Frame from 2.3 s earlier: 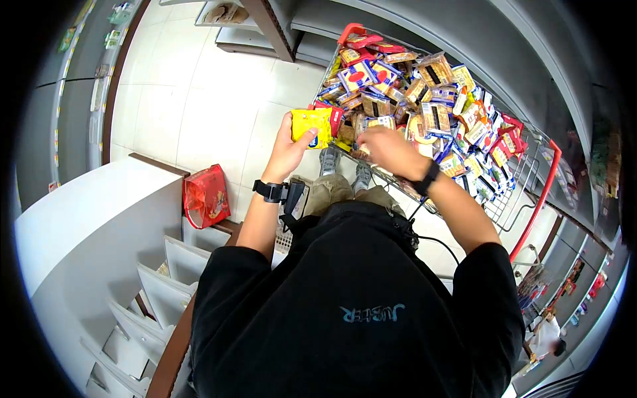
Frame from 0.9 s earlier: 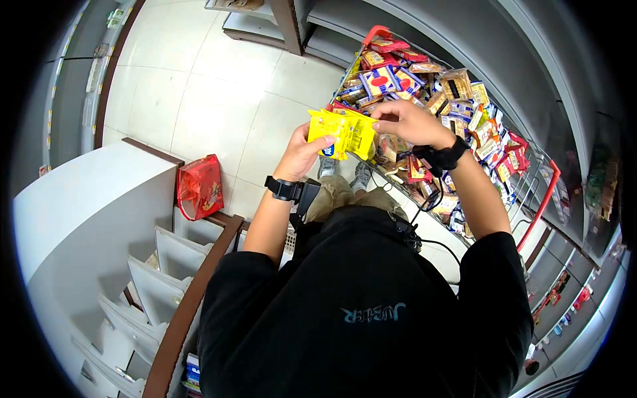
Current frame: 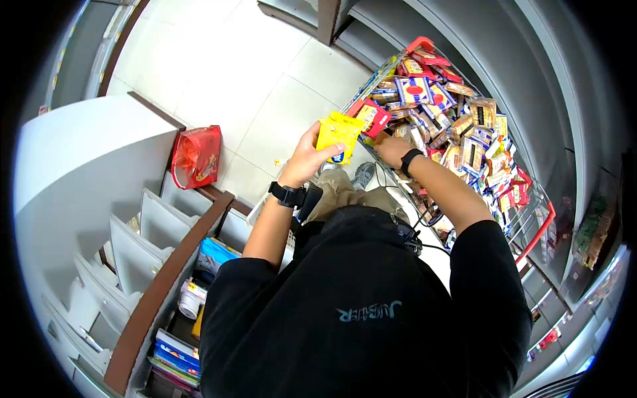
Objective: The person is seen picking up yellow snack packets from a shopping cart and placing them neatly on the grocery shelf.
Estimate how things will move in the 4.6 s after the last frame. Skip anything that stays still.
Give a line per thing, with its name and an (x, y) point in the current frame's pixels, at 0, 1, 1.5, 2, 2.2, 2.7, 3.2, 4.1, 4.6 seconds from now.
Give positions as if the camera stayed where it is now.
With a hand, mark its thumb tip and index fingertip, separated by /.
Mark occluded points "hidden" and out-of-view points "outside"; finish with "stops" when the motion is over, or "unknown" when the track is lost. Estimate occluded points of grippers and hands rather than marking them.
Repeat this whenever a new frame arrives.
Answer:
bunch of yellow snack packets: (338, 136) (330, 138) (356, 139) (368, 121) (359, 117) (339, 128) (326, 126) (345, 131) (368, 143)
yellow snack packet: (367, 141) (373, 141) (394, 144) (431, 124) hidden hidden hidden hidden hidden
yellow snack packet: hidden hidden hidden hidden hidden hidden hidden (384, 147) (394, 127)
left hand: (343, 141)/(338, 122) (337, 146)/(331, 127) (359, 143)/(354, 116) (367, 117)/(378, 105) (359, 115)/(364, 102) (341, 127)/(341, 112) (329, 126)/(328, 111) (349, 131)/(348, 114) (373, 149)/(371, 123)
right hand: (385, 152)/(382, 150) (392, 155)/(394, 154) (404, 145)/(402, 136) (394, 138)/(395, 125) (391, 137)/(387, 129) (363, 140)/(360, 131) (359, 132)/(350, 117) (392, 139)/(389, 138) (410, 126)/(410, 128)

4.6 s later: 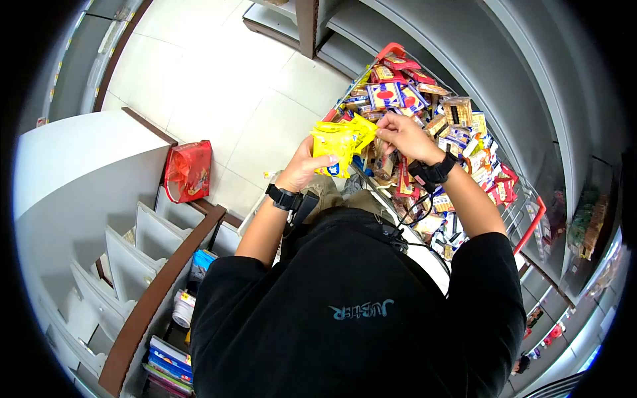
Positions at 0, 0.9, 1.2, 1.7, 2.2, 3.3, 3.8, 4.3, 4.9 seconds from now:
bunch of yellow snack packets: (333, 148) (485, 230) (495, 312) (508, 333) (554, 303) (599, 222) (599, 213) (598, 234) hidden
left hand: (337, 153)/(337, 129) (471, 252)/(485, 230) (479, 323)/(489, 316) (501, 338)/(518, 325) (551, 305)/(560, 291) (573, 284)/(576, 278) (571, 282)/(573, 277) (569, 285)/(570, 281) (520, 314)/(520, 310)
right hand: (377, 129)/(378, 131) (466, 262)/(502, 212) (480, 324)/(506, 301) (498, 339)/(514, 328) (548, 310)/(560, 301) (604, 225)/(610, 222) (603, 218)/(609, 211) (596, 242)/(599, 232) (539, 305)/(542, 300)

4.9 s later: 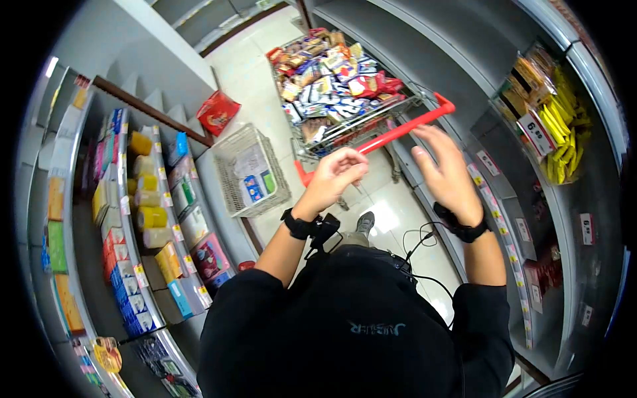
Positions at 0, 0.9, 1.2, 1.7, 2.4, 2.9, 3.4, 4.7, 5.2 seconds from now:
clear bin of yellow and brown snacks: (545, 117) (545, 117) (545, 117) (540, 99) (491, 50) (445, 17) (421, 5) outside outside
left hand: (361, 164)/(365, 161) (301, 152)/(304, 149) (378, 163)/(380, 159) (429, 170)/(429, 165) (350, 98)/(352, 94) (244, 91)/(247, 89) (260, 51)/(264, 51) outside outside
right hand: (418, 149)/(418, 130) (495, 165)/(525, 186) (554, 182)/(579, 201) (566, 163)/(570, 147) (516, 86)/(516, 80) (465, 42)/(467, 37) (433, 16)/(432, 9) (349, 152)/(369, 159) (253, 18)/(278, 17)

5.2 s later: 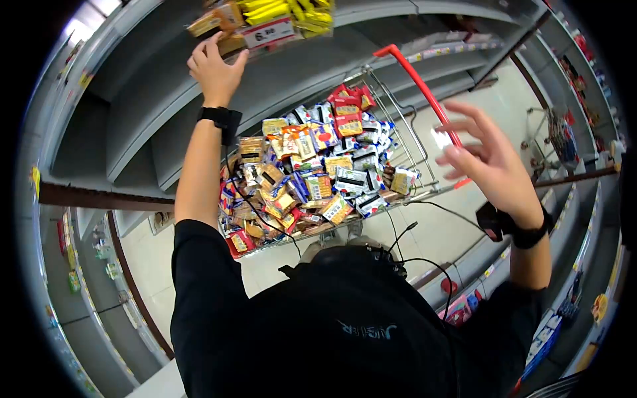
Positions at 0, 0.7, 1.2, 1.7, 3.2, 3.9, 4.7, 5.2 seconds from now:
clear bin of yellow and brown snacks: (267, 20) (259, 11) (208, 41) (130, 108) (119, 102) stops
white and blue cracker packet with yellow label: hidden hidden hidden hidden hidden hidden (361, 146) (402, 164)
left hand: (245, 49)/(222, 30) (237, 48)/(213, 42) (183, 81)/(169, 81) (119, 149)/(106, 162) (175, 142)/(158, 123) (398, 162)/(388, 146) (368, 154)/(362, 144) (403, 164)/(394, 151)
right hand: (447, 148)/(442, 112) outside (256, 31)/(254, 8) (145, 98)/(144, 77) (273, 87)/(277, 82) (515, 130)/(509, 127) (548, 142)/(543, 137) (549, 121)/(543, 116)

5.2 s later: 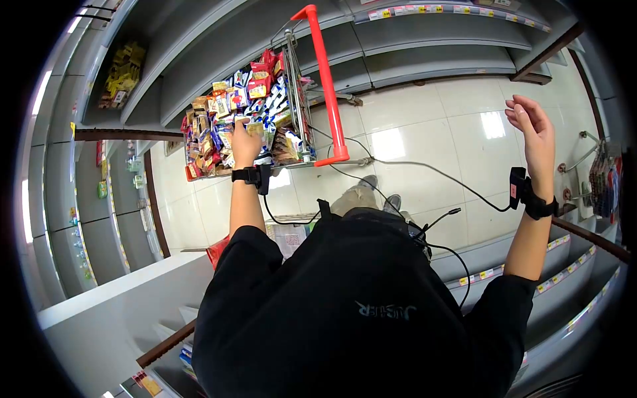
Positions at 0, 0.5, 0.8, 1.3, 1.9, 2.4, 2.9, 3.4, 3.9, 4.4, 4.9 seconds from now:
white and blue cracker packet with yellow label: (254, 130) (257, 118) (259, 104) (349, 11) outside outside outside outside outside outside outside
white and blue cracker packet with yellow label: hidden hidden hidden hidden hidden hidden (271, 90) (238, 70) outside outside outside
left hand: (253, 130)/(247, 118) (258, 117)/(249, 109) (259, 101)/(249, 93) (349, 10)/(329, 5) (267, 63)/(253, 61) (284, 99)/(266, 100) (287, 101)/(270, 89) (241, 72)/(228, 83) outside outside outside
right hand: (518, 103)/(512, 94) (461, 42)/(458, 42) (442, 8)/(438, 9) outside outside outside outside outside outside outside outside

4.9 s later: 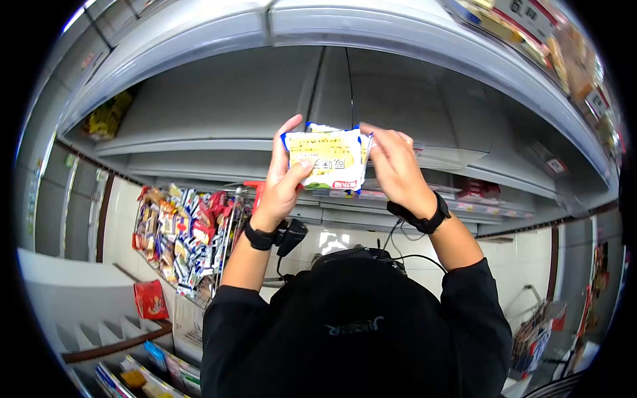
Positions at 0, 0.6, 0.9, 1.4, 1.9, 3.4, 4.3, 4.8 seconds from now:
white and blue cracker packet with yellow label: (336, 151) (346, 78) (365, 79) (354, 71) (332, 63) (325, 67) stops
white and blue cracker packet with yellow label: (323, 160) (349, 110) (363, 97) (355, 90) (332, 76) (327, 76) stops
white and blue cracker packet with yellow label: hidden hidden hidden hidden hidden hidden (191, 273) (173, 265)
left hand: (309, 157)/(299, 116) (350, 130)/(313, 56) (373, 111)/(344, 56) (324, 117)/(331, 94) (305, 116)/(313, 95) (190, 286)/(183, 283) (199, 280)/(190, 264) (170, 274)/(164, 255)
right hand: (371, 141)/(365, 131) (355, 138)/(362, 68) (372, 126)/(372, 71) (366, 97)/(361, 59) (337, 84)/(333, 66) (270, 241)/(256, 227) (195, 274)/(192, 263) (177, 280)/(185, 243)

